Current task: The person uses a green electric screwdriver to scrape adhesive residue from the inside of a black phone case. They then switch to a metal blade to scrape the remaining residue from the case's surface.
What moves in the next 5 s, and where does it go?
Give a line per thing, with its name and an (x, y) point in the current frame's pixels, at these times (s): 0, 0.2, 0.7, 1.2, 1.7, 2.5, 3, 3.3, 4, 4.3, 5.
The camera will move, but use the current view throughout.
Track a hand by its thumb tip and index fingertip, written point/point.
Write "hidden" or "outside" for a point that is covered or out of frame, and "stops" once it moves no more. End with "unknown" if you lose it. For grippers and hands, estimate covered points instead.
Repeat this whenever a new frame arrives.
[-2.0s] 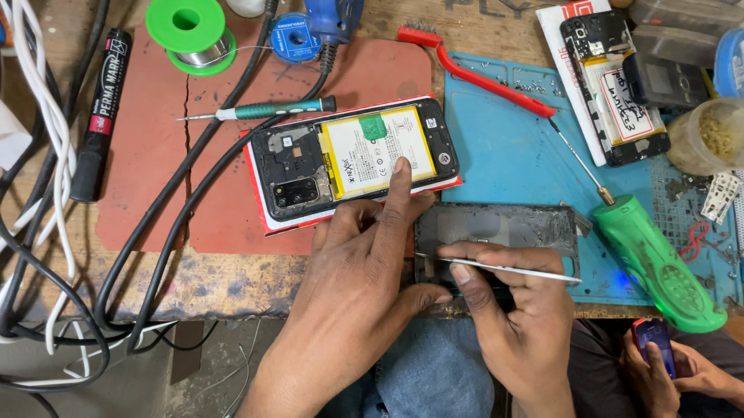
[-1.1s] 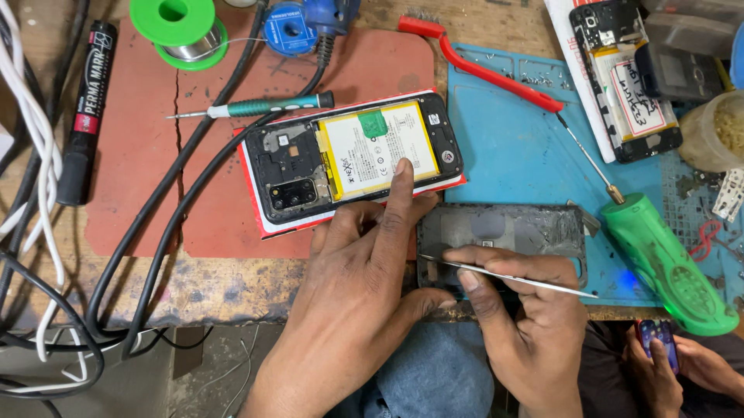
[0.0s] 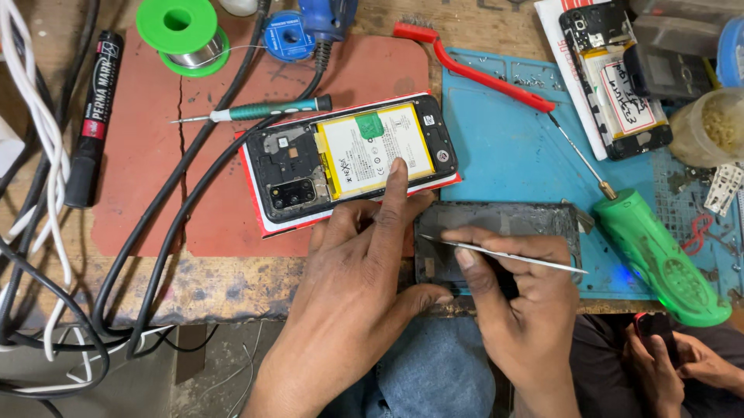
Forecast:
black phone back cover: (496, 242) (499, 241) (493, 223) (487, 217) stops
opened phone with yellow-edged battery: (351, 158) (351, 158) (355, 147) (351, 144) stops
left hand: (440, 300)/(391, 157) (438, 296)/(389, 155) (438, 280)/(397, 148) (431, 274)/(387, 156) (428, 271)/(387, 155) (426, 269)/(389, 157) (426, 270)/(393, 161) (423, 268)/(388, 160) (430, 266)/(385, 187) (430, 266)/(383, 187) (425, 265)/(379, 185)
right hand: (467, 262)/(495, 248) (466, 266)/(494, 249) (468, 267)/(489, 249) (462, 259)/(483, 242) (455, 260)/(466, 242) (456, 254)/(481, 242) (457, 259)/(484, 241) (450, 248)/(476, 230) (461, 261)/(488, 244) (454, 259)/(471, 240) (456, 258)/(482, 240)

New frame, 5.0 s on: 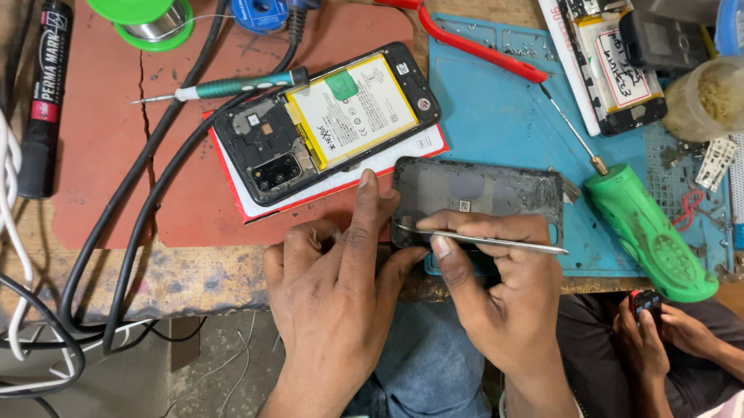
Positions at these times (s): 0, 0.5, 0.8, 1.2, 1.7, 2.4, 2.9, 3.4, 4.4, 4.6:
metal tweezers: (486, 240) (489, 240) (500, 248) (497, 249) (498, 249) (496, 208) (505, 237) (494, 237) (503, 232) (505, 212)
black phone back cover: (478, 206) (478, 212) (482, 215) (481, 212) (483, 213) (484, 218) (497, 248) (495, 249) (498, 259) (496, 259)
left hand: (415, 259)/(365, 176) (418, 262)/(358, 176) (417, 265)/(362, 175) (418, 269)/(360, 177) (417, 267)/(362, 178) (409, 264)/(395, 234) (437, 310)/(430, 280) (435, 303)/(431, 277) (440, 310)/(436, 288) (437, 310)/(434, 287)
right hand: (447, 251)/(474, 232) (451, 247)/(482, 229) (463, 262)/(488, 239) (458, 260)/(484, 234) (454, 252)/(477, 234) (455, 219)/(478, 205) (471, 256)/(500, 231) (452, 235)/(477, 219) (458, 224)/(488, 213) (462, 225)/(478, 215)

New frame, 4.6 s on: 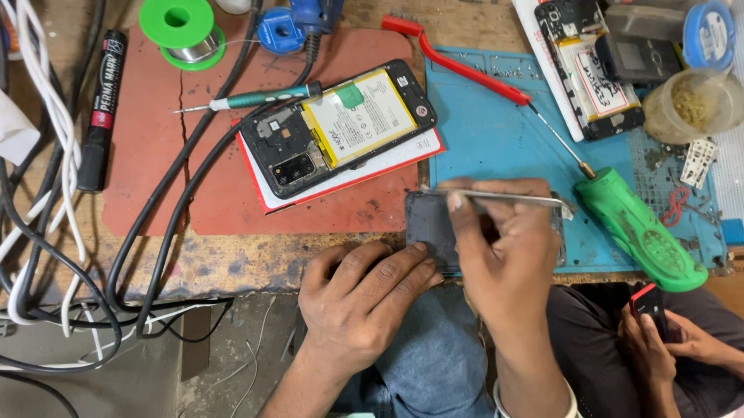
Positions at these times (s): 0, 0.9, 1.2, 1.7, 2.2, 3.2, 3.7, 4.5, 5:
metal tweezers: (492, 196) (459, 209) (542, 218) (526, 212) (474, 232) (481, 230) (556, 197) (462, 263) (452, 235)
black phone back cover: (484, 235) (478, 232) (479, 210) (483, 198) (477, 184) (478, 186) (475, 192) (485, 186) (478, 183)
left hand: (433, 283)/(429, 261) (434, 289)/(424, 272) (480, 297)/(468, 290) (469, 278)/(411, 236) (448, 269)/(420, 245) (449, 270)/(423, 245) (459, 273)/(424, 242) (442, 272)/(373, 227) (444, 273)/(368, 222)
right hand: (455, 210)/(468, 200) (482, 213)/(485, 205) (542, 234)/(563, 220) (508, 219)/(525, 197) (434, 227)/(437, 214) (439, 227)/(454, 214) (503, 216)/(502, 187) (476, 292)/(433, 247) (461, 271)/(449, 234)

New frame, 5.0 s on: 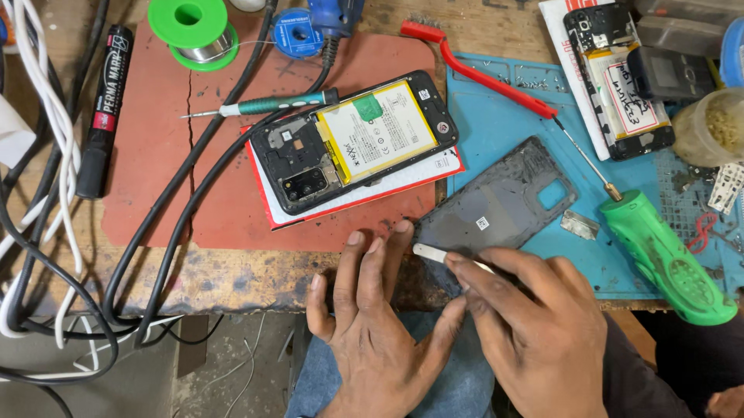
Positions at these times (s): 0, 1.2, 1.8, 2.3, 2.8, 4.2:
metal tweezers: (467, 264) (446, 252) (437, 255) (439, 251) (434, 263) (434, 258)
left hand: (457, 302)/(379, 247) (452, 308)/(419, 257) (452, 312)/(434, 270) (453, 308)/(434, 268) stops
right hand: (475, 301)/(464, 262) (454, 273)/(458, 251) (453, 270)/(458, 241) (462, 268)/(461, 233) (467, 283)/(463, 256) (456, 298)/(436, 253)

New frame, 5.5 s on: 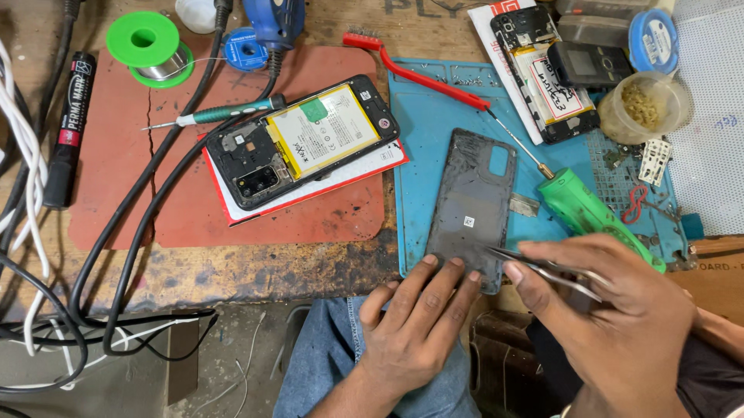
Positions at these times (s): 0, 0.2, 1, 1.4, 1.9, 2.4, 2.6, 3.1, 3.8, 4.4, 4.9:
metal tweezers: (549, 271) (521, 228) (513, 231) (494, 243) (508, 239) (503, 250) (506, 240) (503, 238) (501, 236) (496, 248) (500, 241)
black phone back cover: (472, 210) (484, 219) (476, 221) (475, 219) (474, 215) (471, 216) stops
left hand: (474, 302)/(472, 276) (465, 298)/(467, 281) (465, 299)/(465, 282) (465, 295)/(464, 280) stops
right hand: (518, 269)/(529, 243) (494, 238)/(499, 222) (461, 230)/(469, 212) (446, 233)/(451, 218) (452, 240)/(456, 226) (444, 240)/(451, 223) (453, 232)/(461, 219) (445, 236)/(452, 221) (452, 230)/(459, 216) (450, 238)/(455, 223) (445, 235)/(449, 217)

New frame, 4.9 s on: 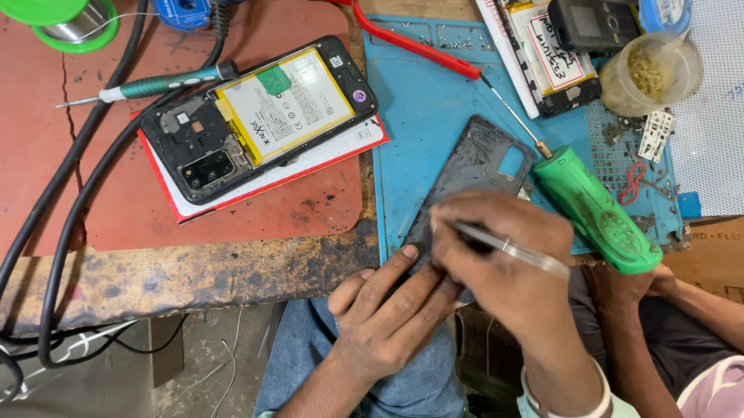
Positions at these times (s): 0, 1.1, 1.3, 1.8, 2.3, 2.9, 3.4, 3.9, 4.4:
metal tweezers: (502, 244) (490, 265) (509, 246) (502, 252) (508, 259) (506, 248) (482, 248) (504, 232) (493, 227)
black phone back cover: (465, 204) (465, 203) (471, 209) (469, 213) (471, 216) (479, 236) (474, 229) stops
left hand: (454, 296)/(453, 284) (443, 306)/(443, 292) (445, 304)/(445, 293) (439, 300)/(447, 292) (441, 305)/(451, 292) (454, 315)/(475, 292) (455, 296)/(467, 279) stops
right hand: (437, 234)/(443, 214) (435, 267)/(439, 248) (441, 235)/(444, 213) (435, 236)/(438, 211) (430, 210)/(434, 188) (474, 238)/(481, 206) (459, 239)/(479, 222) (461, 216)/(470, 190) (465, 220)/(477, 190)

